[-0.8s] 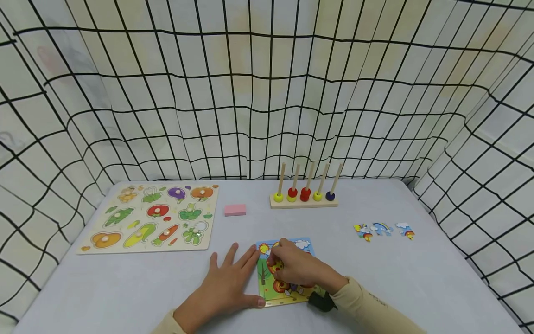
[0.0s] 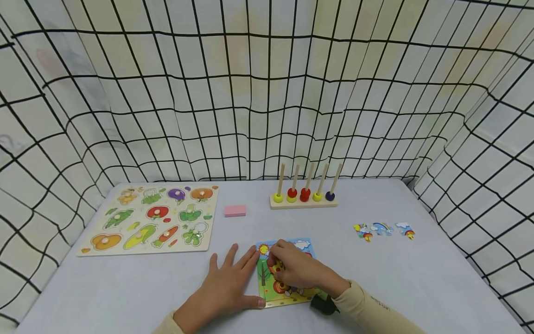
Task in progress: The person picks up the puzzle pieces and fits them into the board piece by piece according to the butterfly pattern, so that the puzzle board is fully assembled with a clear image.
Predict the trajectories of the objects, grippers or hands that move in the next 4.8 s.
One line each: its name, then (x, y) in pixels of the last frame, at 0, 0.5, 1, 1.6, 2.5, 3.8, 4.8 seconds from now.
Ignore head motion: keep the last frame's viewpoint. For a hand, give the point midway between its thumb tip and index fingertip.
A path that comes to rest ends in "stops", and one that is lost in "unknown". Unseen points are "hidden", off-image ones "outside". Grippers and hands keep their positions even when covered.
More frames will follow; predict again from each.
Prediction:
puzzle piece with tree and butterfly wing: (272, 268) (271, 267) (271, 267) (273, 268) (287, 257) (373, 244) (376, 249)
right hand: (261, 271) (259, 269) (261, 265) (261, 268) (276, 258) (362, 239) (365, 243)

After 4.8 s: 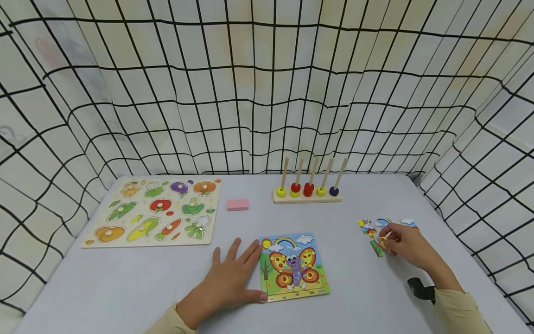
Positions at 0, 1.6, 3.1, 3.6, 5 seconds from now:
right hand: (369, 240) (366, 239) (280, 257) (276, 262) (275, 265)

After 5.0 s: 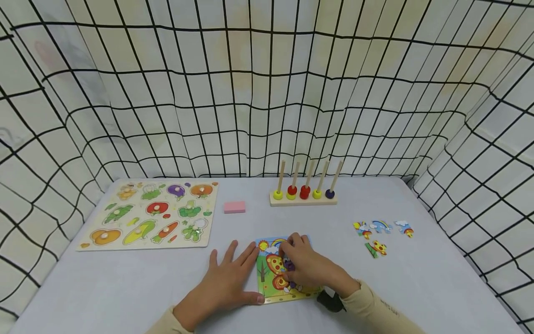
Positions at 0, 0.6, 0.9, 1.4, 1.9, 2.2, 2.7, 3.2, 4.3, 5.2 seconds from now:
puzzle piece with purple butterfly face: (289, 264) (289, 264) (291, 264) (290, 262) (296, 254) (310, 252) (338, 246) (375, 236) (397, 241) (396, 244)
right hand: (271, 267) (269, 265) (275, 260) (277, 254) (288, 244) (298, 242) (326, 235) (363, 227) (386, 237) (384, 241)

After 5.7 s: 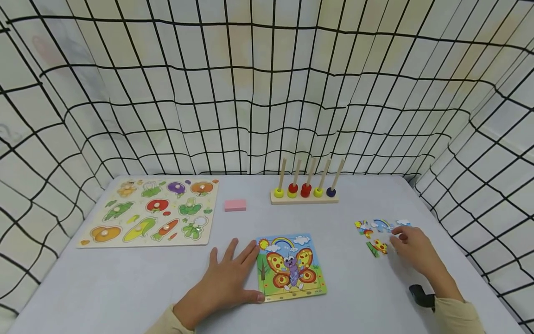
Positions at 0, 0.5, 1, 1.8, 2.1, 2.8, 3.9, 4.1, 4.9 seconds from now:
puzzle piece with yellow spotted wing: (309, 260) (309, 260) (309, 260) (309, 260) (309, 260) (306, 261) (304, 263) (304, 263) (320, 255)
right hand: (379, 236) (337, 240) (303, 251) (288, 263) (287, 266) (288, 266) (286, 267) (285, 266) (308, 251)

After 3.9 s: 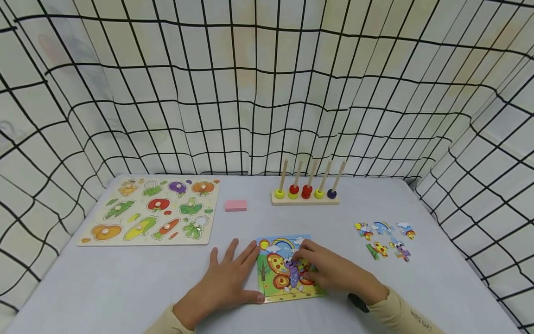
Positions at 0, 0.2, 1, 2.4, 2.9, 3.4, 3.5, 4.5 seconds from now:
puzzle piece with yellow spotted wing: (305, 264) (305, 264) (321, 256) (415, 238) (423, 244) stops
right hand: (286, 268) (286, 267) (309, 252) (399, 232) (414, 237) (414, 243) (414, 244) (412, 234)

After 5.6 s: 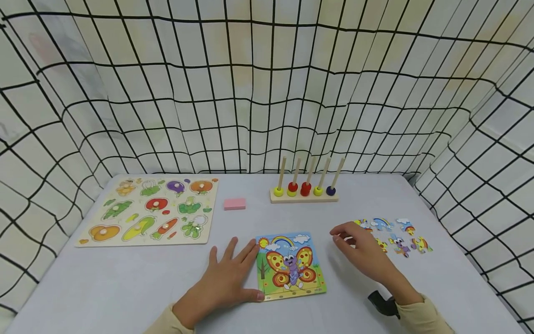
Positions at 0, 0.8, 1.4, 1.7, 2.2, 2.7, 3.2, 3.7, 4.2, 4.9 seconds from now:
puzzle piece with grass and lower wing: (272, 280) (272, 280) (272, 280) (272, 280) (272, 280) (272, 280) (270, 279) (268, 280) (266, 283) (303, 267)
right hand: (321, 235) (274, 264) (266, 271) (261, 274) (257, 280) (256, 278) (255, 278) (253, 277) (254, 275) (291, 256)

